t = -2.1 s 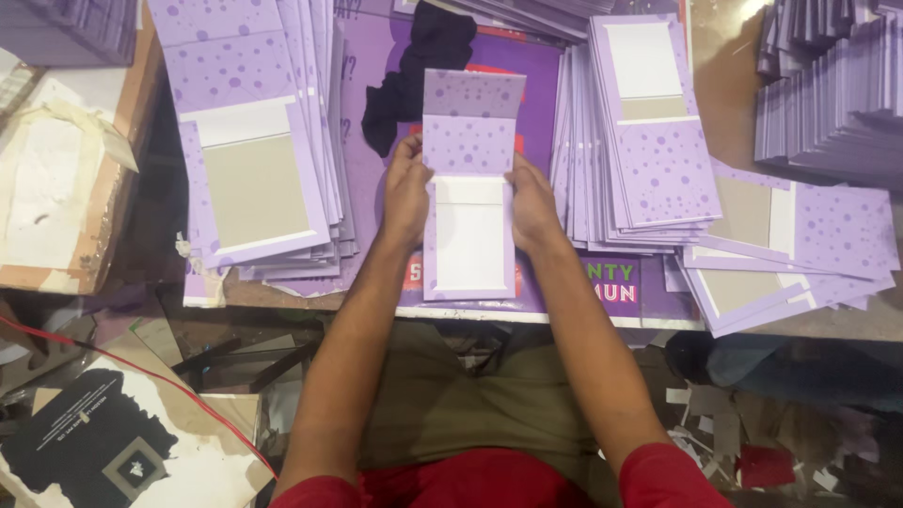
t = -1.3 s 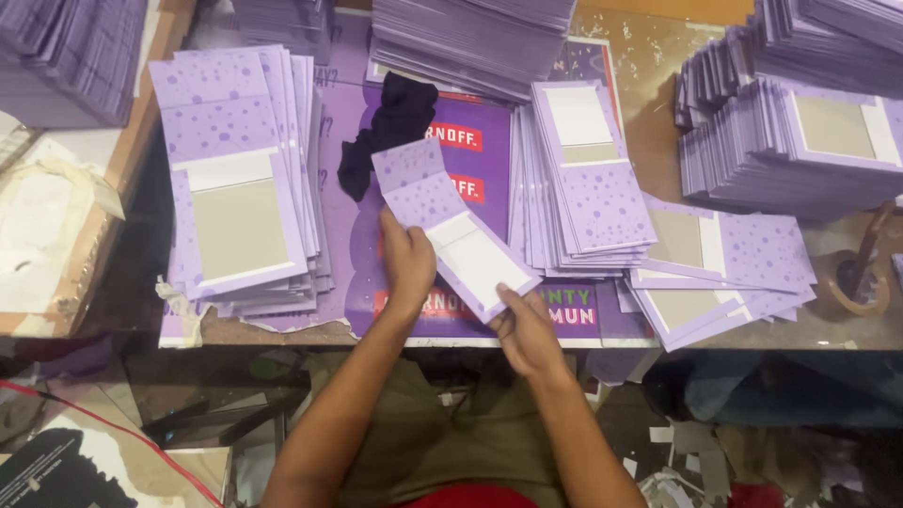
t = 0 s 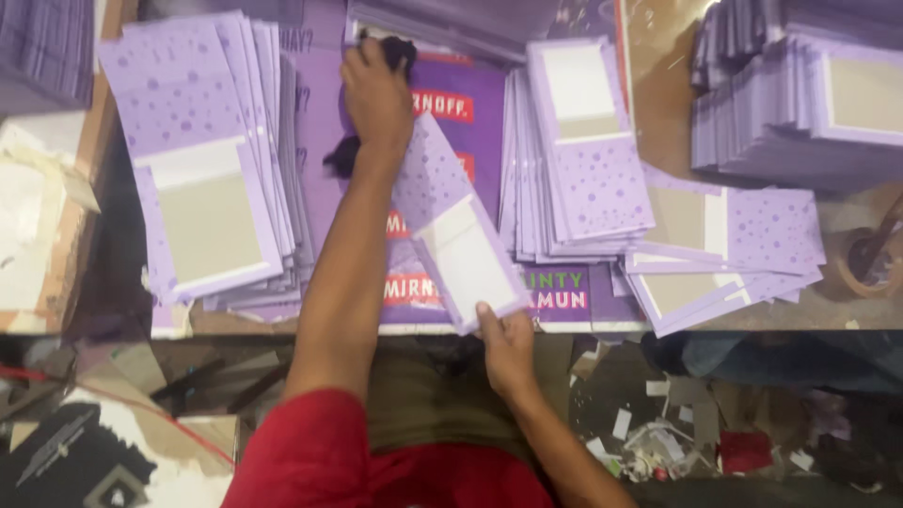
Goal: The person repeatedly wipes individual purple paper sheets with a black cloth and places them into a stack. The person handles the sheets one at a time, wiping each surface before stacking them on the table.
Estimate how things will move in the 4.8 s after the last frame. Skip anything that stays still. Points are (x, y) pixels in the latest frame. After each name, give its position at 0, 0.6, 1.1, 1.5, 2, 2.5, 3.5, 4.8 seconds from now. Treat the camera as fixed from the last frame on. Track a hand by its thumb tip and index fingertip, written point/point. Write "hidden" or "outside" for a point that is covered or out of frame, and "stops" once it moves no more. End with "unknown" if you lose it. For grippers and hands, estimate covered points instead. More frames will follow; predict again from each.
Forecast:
black cloth: (370, 87) (457, 183) (452, 196) (402, 151) (370, 165) (363, 153) stops
purple dotted sheet with white panel: (447, 223) (428, 207) (433, 217) (437, 232) (573, 292) (235, 211) (237, 174) (239, 183)
thick stack of purple sheets: (205, 158) (205, 158) (205, 158) (205, 158) (205, 158) (205, 158) (237, 185) (236, 190)
left hand: (404, 53)/(372, 28) (459, 223)/(457, 192) (460, 240)/(460, 211) (402, 151)/(398, 127) (403, 172)/(398, 148) (184, 231)/(114, 190) (172, 150)/(188, 171) (217, 193)/(233, 191)
right hand: (483, 303)/(481, 285) (473, 309)/(462, 282) (469, 317)/(459, 289) (463, 321)/(449, 291) (631, 410)/(633, 383) (403, 381)/(403, 326) (243, 223)/(241, 204) (249, 236)/(244, 207)

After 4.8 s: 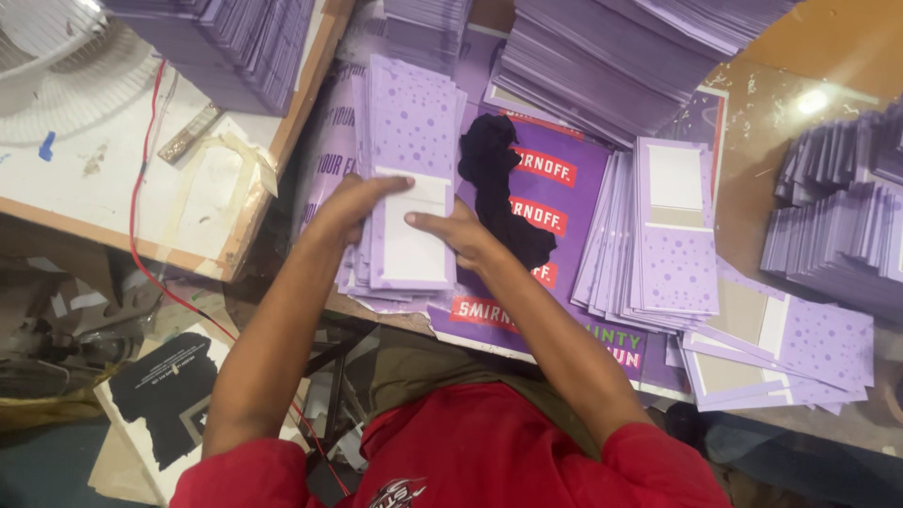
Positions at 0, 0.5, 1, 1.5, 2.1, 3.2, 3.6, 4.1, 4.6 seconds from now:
thick stack of purple sheets: (409, 181) (557, 177) (537, 275) (528, 266) (598, 271) (531, 301) (537, 302) (594, 283) (530, 255)
left hand: (405, 179)/(403, 181) (525, 243)/(497, 169) (499, 267)/(568, 254) (509, 278)/(572, 259) (540, 303)/(548, 213) (511, 309)/(506, 236) (503, 294)/(508, 249) (518, 333)/(499, 267) (538, 307)/(498, 243)
right hand: (410, 219)/(405, 195) (538, 263)/(579, 224) (536, 357)/(620, 350) (523, 338)/(579, 324) (539, 304)/(555, 263) (525, 304)/(559, 260) (547, 316)/(606, 251) (629, 328)/(633, 248) (543, 244)/(579, 218)

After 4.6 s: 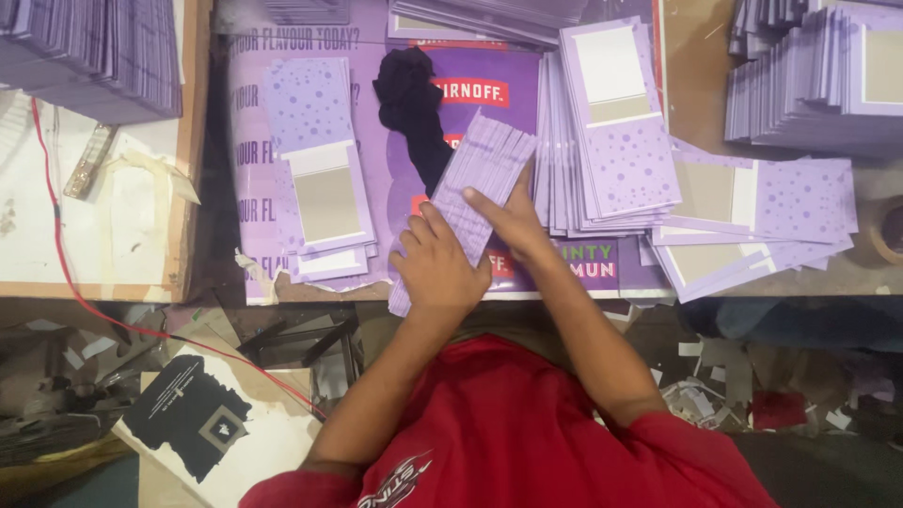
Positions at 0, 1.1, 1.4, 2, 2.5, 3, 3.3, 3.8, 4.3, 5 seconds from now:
purple dotted sheet with white panel: hidden hidden hidden hidden hidden hidden hidden (556, 221) outside outside
thick stack of purple sheets: (466, 209) (465, 211) (507, 179) (498, 226) (490, 197) (484, 223) (480, 210) (563, 189) outside outside
left hand: (488, 260)/(425, 209) (473, 250)/(417, 204) (484, 258)/(427, 180) (484, 267)/(443, 183) (484, 250)/(439, 183) (467, 263)/(442, 207) (474, 262)/(463, 232) (539, 289)/(518, 203) (516, 172)/(503, 177) (535, 167)/(518, 172)
right hand: (477, 193)/(513, 150) (505, 195)/(552, 176) (520, 226)/(503, 180) (492, 246)/(505, 182) (487, 251)/(484, 217) (484, 248)/(481, 214) (480, 258)/(479, 230) (556, 293)/(596, 201) (782, 38)/(753, 20) outside

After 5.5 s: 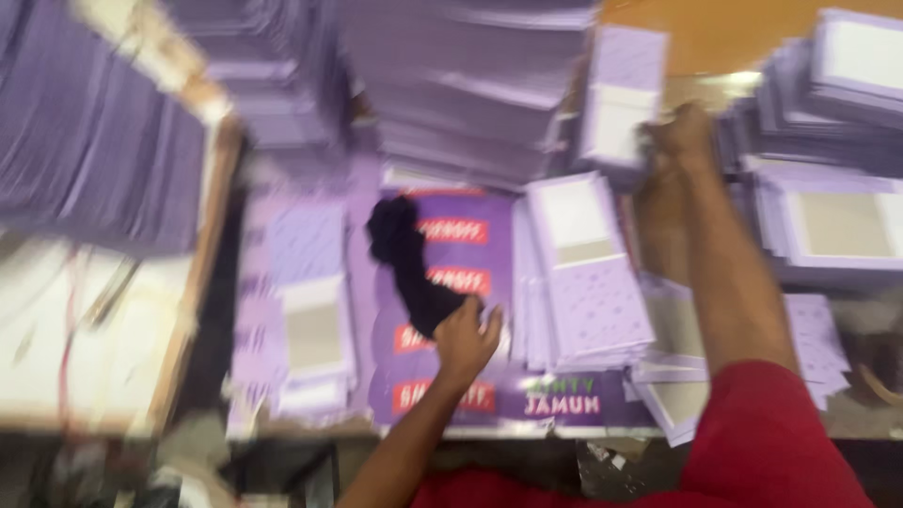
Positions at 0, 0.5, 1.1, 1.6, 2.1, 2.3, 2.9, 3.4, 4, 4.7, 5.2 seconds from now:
thin stack of purple sheets: (313, 303) (275, 304) (302, 295) (313, 325) (321, 302) (323, 300) (325, 323) (349, 316) (689, 206) (628, 99) (626, 102)
left hand: (495, 304)/(480, 306) (282, 307)/(255, 310) (270, 292)/(257, 313) (305, 379)/(278, 335) (319, 384)/(279, 338) (304, 360)/(258, 324) (308, 367)/(255, 335) (329, 356)/(335, 348) (424, 314)/(418, 320) (422, 294)/(412, 307) (423, 295)/(413, 307)
right hand: (634, 122)/(671, 117) (337, 319)/(337, 317) (301, 362)/(312, 334) (330, 358)/(319, 319) (328, 381)/(333, 309) (324, 376)/(336, 289) (325, 381)/(343, 292) (362, 356)/(364, 317) (704, 263)/(694, 238) (649, 91)/(630, 102) (646, 96)/(640, 112)

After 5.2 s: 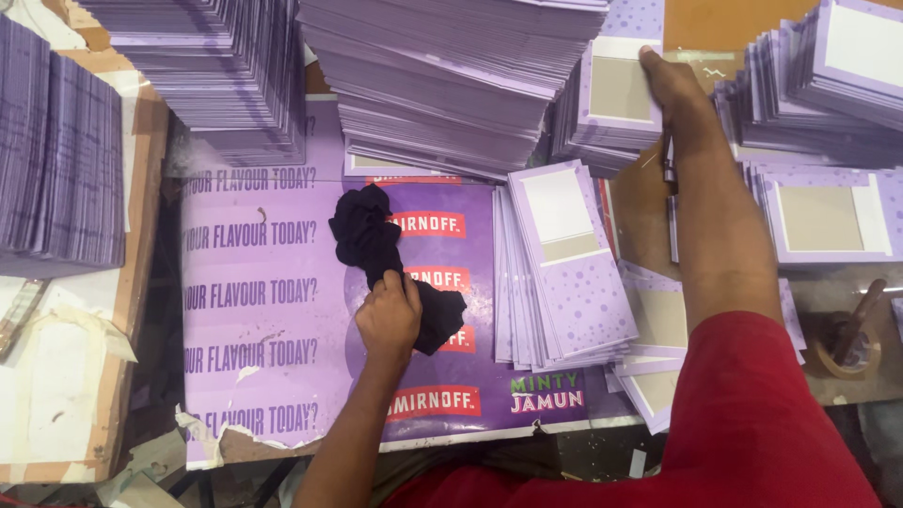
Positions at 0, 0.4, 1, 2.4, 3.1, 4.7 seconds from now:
black cloth: (391, 265) (391, 265) (391, 265) (391, 265) (391, 265) (191, 271)
thin stack of purple sheets: (624, 59) (618, 62) (590, 115) stops
purple dotted sheet with white and grey panel: (571, 258) (571, 258) (571, 258) (545, 312) (536, 424) (443, 502)
left hand: (406, 276)/(396, 290) (406, 276)/(396, 290) (402, 290)/(390, 301) (543, 360)/(507, 334) (430, 405)/(449, 385) (245, 237)/(228, 216)
right hand: (648, 53)/(638, 71) (642, 58)/(661, 73) (590, 198)/(616, 172) (546, 343)/(601, 321) (619, 474)/(596, 388) outside

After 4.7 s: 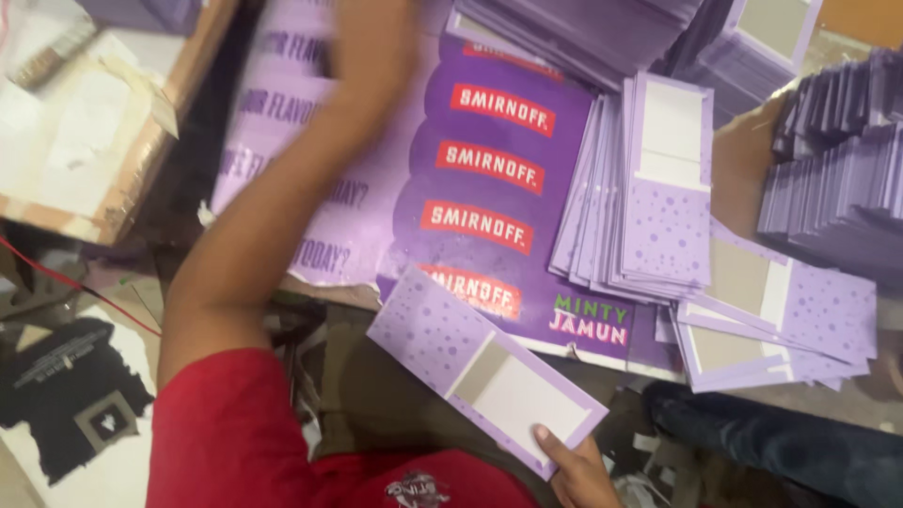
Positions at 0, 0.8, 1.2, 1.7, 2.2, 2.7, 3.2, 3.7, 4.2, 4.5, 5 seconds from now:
black cloth: (333, 49) (192, 136) (226, 196) (326, 98) (460, 233) (279, 72) (296, 76) (297, 87) (288, 82) (234, 108) (337, 267)
purple dotted sheet with white and grey panel: (484, 373) (531, 362) (467, 277) (448, 253) (409, 239) (448, 120) (424, 101) stops
purple dotted sheet with white panel: (669, 181) (669, 181) (669, 181) (669, 181) (669, 181) (669, 181) (671, 174) (664, 179) (672, 171) (494, 234) (405, 258)
left hand: (406, 26)/outside (253, 174)/(234, 133) (276, 210)/(244, 164) (344, 124)/(330, 93) (450, 255)/(455, 228) (291, 78)/(266, 58) (304, 85)/(282, 63) (305, 87)/(283, 70) (303, 84)/(280, 70) (207, 94)/(197, 73) (302, 243)/(294, 220)
right hand: (541, 431)/(541, 401) (580, 437)/(579, 394) (521, 334)/(521, 302) (494, 316)/(493, 290) (480, 311)/(458, 277) (501, 137)/(515, 120) (612, 227)/(692, 203) (620, 228)/(670, 229) (645, 216)/(689, 194) (525, 340)/(550, 237) (415, 288)/(452, 207)

